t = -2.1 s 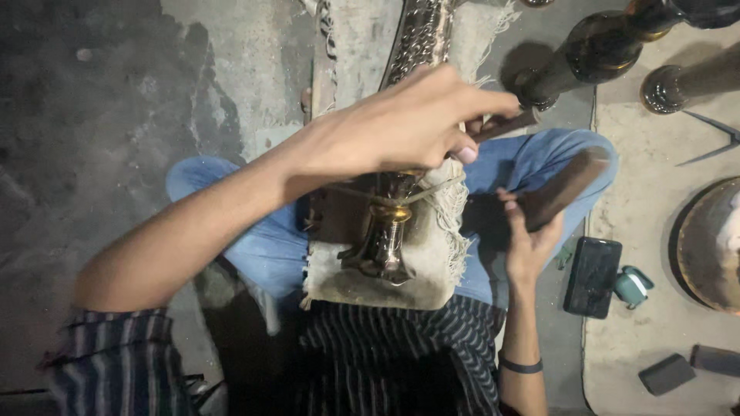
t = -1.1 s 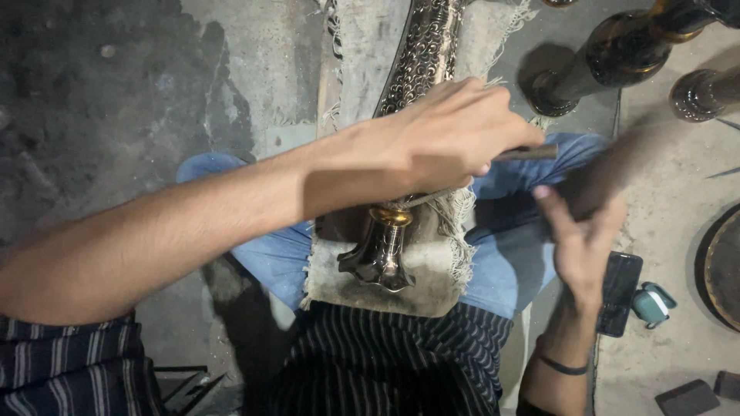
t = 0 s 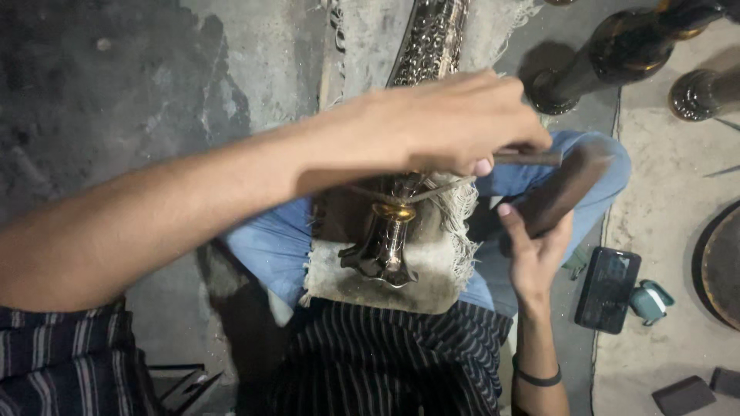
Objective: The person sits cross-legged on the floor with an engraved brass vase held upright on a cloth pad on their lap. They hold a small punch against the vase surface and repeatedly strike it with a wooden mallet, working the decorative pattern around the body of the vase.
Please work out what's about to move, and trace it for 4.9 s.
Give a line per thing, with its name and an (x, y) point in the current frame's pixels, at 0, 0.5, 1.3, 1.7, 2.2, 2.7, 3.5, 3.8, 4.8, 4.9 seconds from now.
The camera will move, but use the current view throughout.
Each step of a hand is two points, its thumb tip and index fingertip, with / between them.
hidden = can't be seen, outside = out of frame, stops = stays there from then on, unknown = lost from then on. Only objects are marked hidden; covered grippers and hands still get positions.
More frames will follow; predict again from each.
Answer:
metal engraving punch: (523, 158) (522, 172) (524, 146) (525, 149) (528, 158) (525, 175) (534, 166) (531, 155) (539, 160) (538, 163)
wooden mallet stick: (557, 194) (576, 197) (602, 157) (691, 153) (626, 184) (625, 208) (660, 199) (612, 155) (690, 192) (693, 198)
left hand: (498, 159)/(560, 149) (490, 175)/(532, 171) (477, 132)/(538, 118) (463, 131)/(537, 128) (487, 149)/(553, 134) (497, 171)/(565, 161) (495, 169)/(569, 142) (489, 149)/(560, 128) (482, 150)/(557, 138) (495, 153)/(569, 139)
right hand: (503, 192)/(547, 166) (518, 198)/(561, 179) (587, 191)/(623, 157) (607, 185)/(687, 137) (569, 188)/(639, 153) (537, 202)/(596, 178) (561, 201)/(616, 179) (592, 197)/(659, 149) (608, 207)/(693, 174) (594, 207)/(686, 179)

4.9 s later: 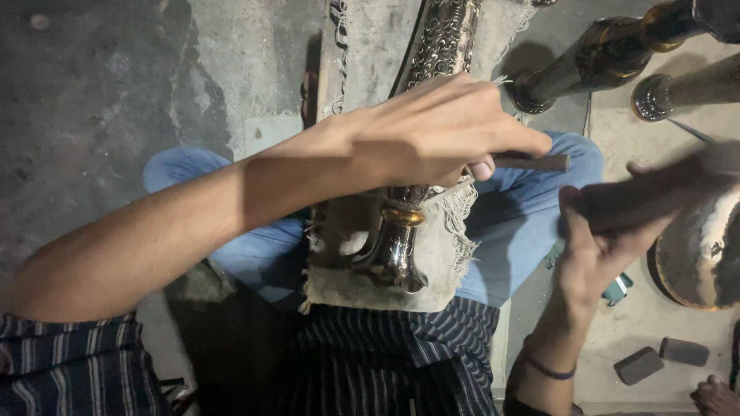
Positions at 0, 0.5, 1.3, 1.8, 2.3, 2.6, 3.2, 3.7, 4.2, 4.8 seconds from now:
metal engraving punch: (525, 162) (528, 178) (533, 166) (508, 137) (523, 152) (532, 179) (534, 173) (538, 186) (543, 176) (515, 145)
wooden mallet stick: (652, 192) (576, 201) (636, 200) (625, 141) (699, 182) (650, 205) (618, 202) (655, 222) (659, 211) (696, 156)
left hand: (484, 151)/(554, 139) (479, 165)/(518, 157) (492, 166)/(531, 153) (455, 135)/(509, 125) (492, 142)/(544, 134) (495, 147)/(563, 154) (487, 160)/(546, 155) (499, 177)/(548, 172) (489, 146)/(553, 150) (464, 152)/(480, 155)
right hand: (566, 201)/(646, 174) (534, 213)/(595, 193) (571, 207)/(633, 183) (661, 206)/(677, 151) (631, 203)/(730, 168) (585, 217)/(706, 211) (552, 218)/(615, 205) (575, 220)/(691, 198) (606, 217)/(717, 193) (629, 182)/(650, 147)

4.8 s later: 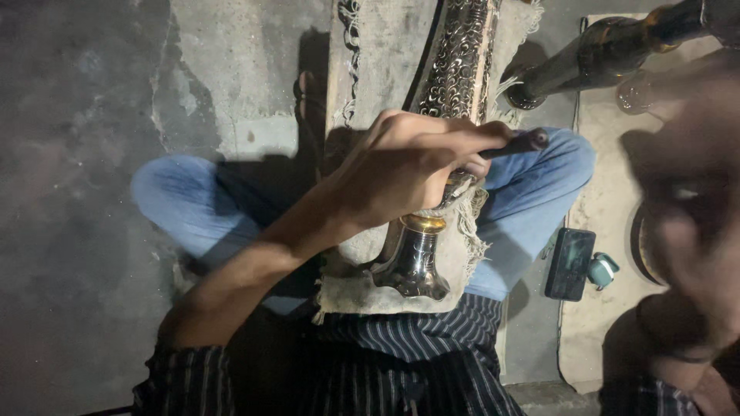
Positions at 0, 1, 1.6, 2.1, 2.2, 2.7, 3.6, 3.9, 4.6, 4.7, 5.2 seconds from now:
metal engraving punch: (516, 143) (535, 200) (535, 191) (520, 171) (515, 162) (475, 133) (386, 129) (402, 121) (446, 129) (428, 138) (378, 129)
wooden mallet stick: (684, 150) (637, 234) (650, 236) (648, 192) (670, 164) (682, 71) (561, 78) (580, 140) (676, 59) (507, 107) (581, 77)
left hand: (465, 151)/(482, 154) (502, 169)/(550, 184) (514, 177)/(555, 173) (483, 163)/(524, 157) (476, 161)/(515, 156) (450, 139)/(471, 123) (401, 137)/(404, 133) (428, 144)/(427, 133) (423, 145)/(447, 136) (418, 151)/(442, 145) (404, 137)/(413, 137)
right hand: (621, 175)/(642, 143) (585, 213)/(626, 209) (595, 213)/(662, 204) (619, 203)/(680, 173) (630, 194)/(673, 147) (628, 111)/(615, 72) (598, 75)/(601, 5) (526, 149)/(573, 122) (607, 103)/(604, 28) (598, 98)/(576, 28) (569, 113)/(598, 59)

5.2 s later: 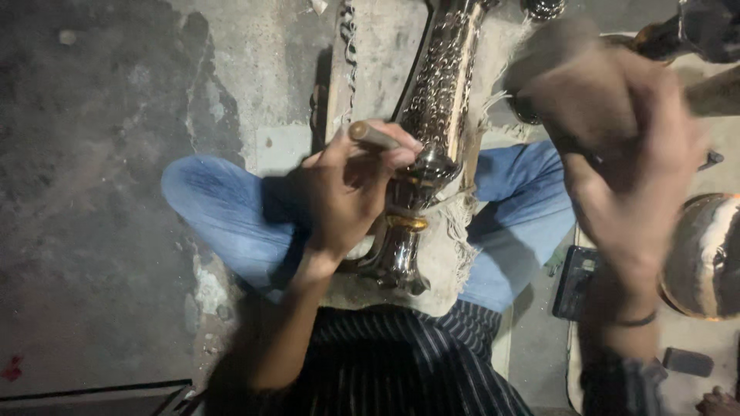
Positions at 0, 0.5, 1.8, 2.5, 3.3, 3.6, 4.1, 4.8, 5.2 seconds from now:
metal engraving punch: (379, 138) (466, 142) (491, 132) (499, 139) (463, 124) (468, 128) (482, 127) (471, 139) (448, 139)
wooden mallet stick: (578, 92) (557, 165) (568, 120) (574, 135) (654, 93) (661, 91) (571, 120) (613, 111) (541, 127)
left hand: (404, 146)/(412, 146) (456, 159)/(471, 140) (462, 147)/(482, 126) (434, 146)/(499, 126) (441, 145)/(456, 132) (444, 145)/(458, 134) (449, 145)/(474, 121) (438, 152)/(466, 135) (415, 161)/(441, 129)
right hand: (569, 128)/(593, 75) (515, 180)/(535, 166) (558, 161)/(601, 128) (573, 166)/(612, 101) (621, 162)/(651, 92) (581, 150)/(629, 55) (566, 172)/(593, 127) (533, 168)/(584, 108) (546, 175)/(567, 100)

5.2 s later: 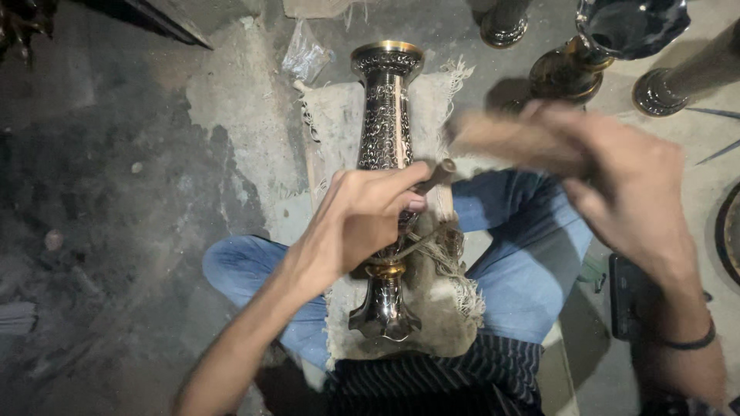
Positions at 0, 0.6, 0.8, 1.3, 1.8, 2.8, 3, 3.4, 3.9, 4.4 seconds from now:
metal engraving punch: (435, 178) (384, 181) (388, 180) (406, 174) (449, 169) (407, 186) (404, 184) (398, 174) (438, 169) (472, 169)
wooden mallet stick: (527, 143) (502, 120) (497, 101) (481, 138) (549, 132) (488, 145) (484, 140) (493, 48) (512, 72) (642, 94)
left hand: (409, 205)/(425, 171) (385, 197)/(386, 183) (389, 195)/(388, 177) (403, 188)/(410, 172) (417, 188)/(439, 167) (399, 191)/(406, 181) (398, 190)/(407, 187) (402, 187)/(404, 190) (422, 187)/(431, 170) (446, 189)/(461, 172)
right hand: (552, 188)/(541, 114) (567, 163)/(536, 81) (560, 152)/(528, 71) (566, 163)/(521, 91) (577, 177)/(588, 104) (597, 166)/(526, 89) (590, 165)/(519, 88) (536, 99)/(510, 27) (544, 146)/(509, 70) (555, 146)/(593, 68)

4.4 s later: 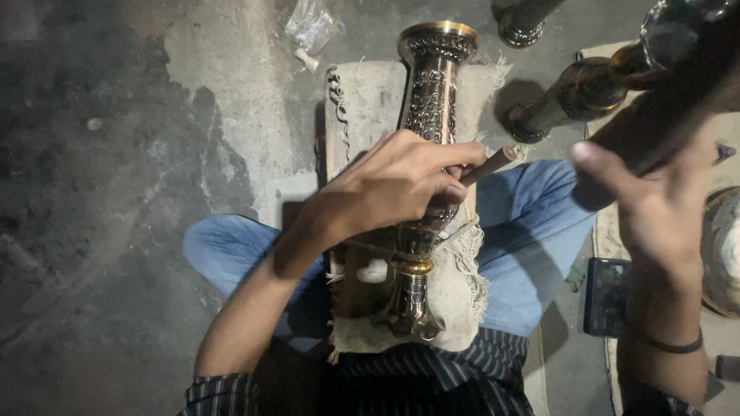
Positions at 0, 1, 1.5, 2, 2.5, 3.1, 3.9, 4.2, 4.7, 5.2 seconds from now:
metal engraving punch: (486, 168) (420, 164) (426, 176) (473, 157) (465, 167) (427, 169) (428, 162) (422, 169) (425, 173) (323, 182)
wooden mallet stick: (659, 116) (534, 87) (477, 124) (555, 87) (544, 112) (473, 116) (451, 69) (454, 130) (451, 131) (497, 221)
left hand: (456, 184)/(474, 169) (423, 181)/(429, 182) (426, 176)/(432, 170) (447, 186)/(450, 176) (444, 190)/(453, 178) (433, 181)/(438, 168) (426, 178)/(434, 177) (425, 178)/(432, 182) (424, 178)/(435, 178) (343, 189)/(342, 186)
right hand: (567, 155)/(618, 84) (607, 123)/(584, 33) (557, 115)/(509, 59) (584, 147)/(571, 62) (574, 152)/(565, 77) (545, 123)/(498, 59) (539, 109)/(475, 40) (524, 102)/(453, 55) (535, 113)/(476, 64) (504, 255)/(507, 223)

